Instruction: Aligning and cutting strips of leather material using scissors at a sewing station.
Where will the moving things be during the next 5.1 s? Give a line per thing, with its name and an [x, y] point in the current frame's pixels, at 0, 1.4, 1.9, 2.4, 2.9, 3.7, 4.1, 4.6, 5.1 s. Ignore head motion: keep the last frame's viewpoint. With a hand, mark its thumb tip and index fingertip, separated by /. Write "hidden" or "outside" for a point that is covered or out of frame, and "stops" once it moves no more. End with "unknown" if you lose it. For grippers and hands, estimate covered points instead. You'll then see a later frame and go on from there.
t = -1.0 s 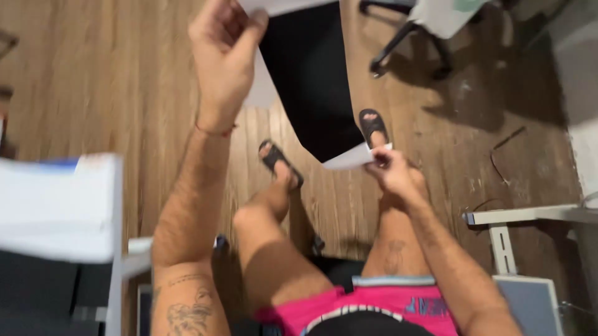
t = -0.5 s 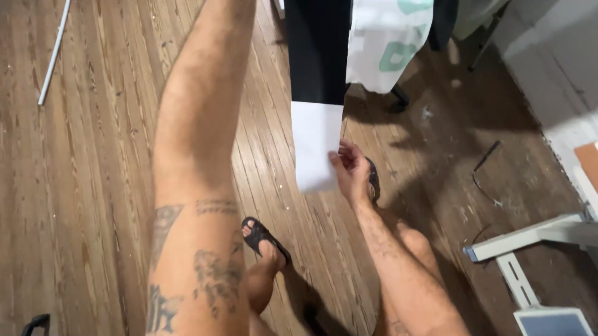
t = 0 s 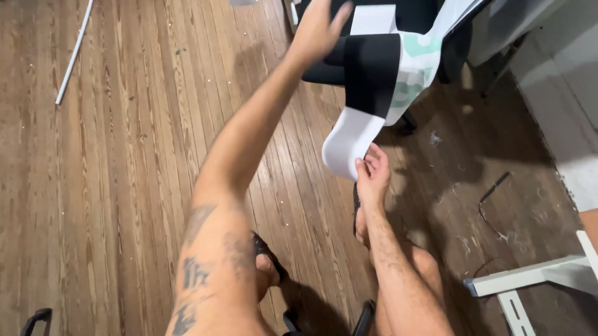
joined black-and-white strip: [370, 79] [360, 87] stops
right hand: [357, 160]/[374, 145] outside/[232, 319] outside outside outside outside outside outside outside

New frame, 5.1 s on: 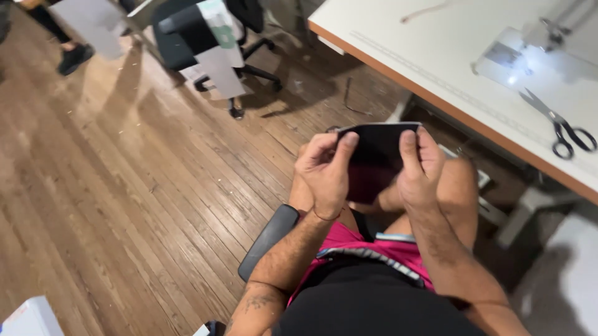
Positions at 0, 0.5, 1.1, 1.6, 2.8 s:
black leather strip: [374, 161] [356, 157] [421, 59] [425, 67] [445, 55]
left hand: [354, 136]/[346, 136] [344, 133]/[335, 133] [384, 78]/[385, 79] [422, 55]/[414, 52] [444, 51]/[435, 48]
right hand: [413, 134]/[402, 143] [399, 113]/[396, 129] [472, 70]/[479, 73] [457, 112]/[477, 102] [484, 91]/[480, 98]

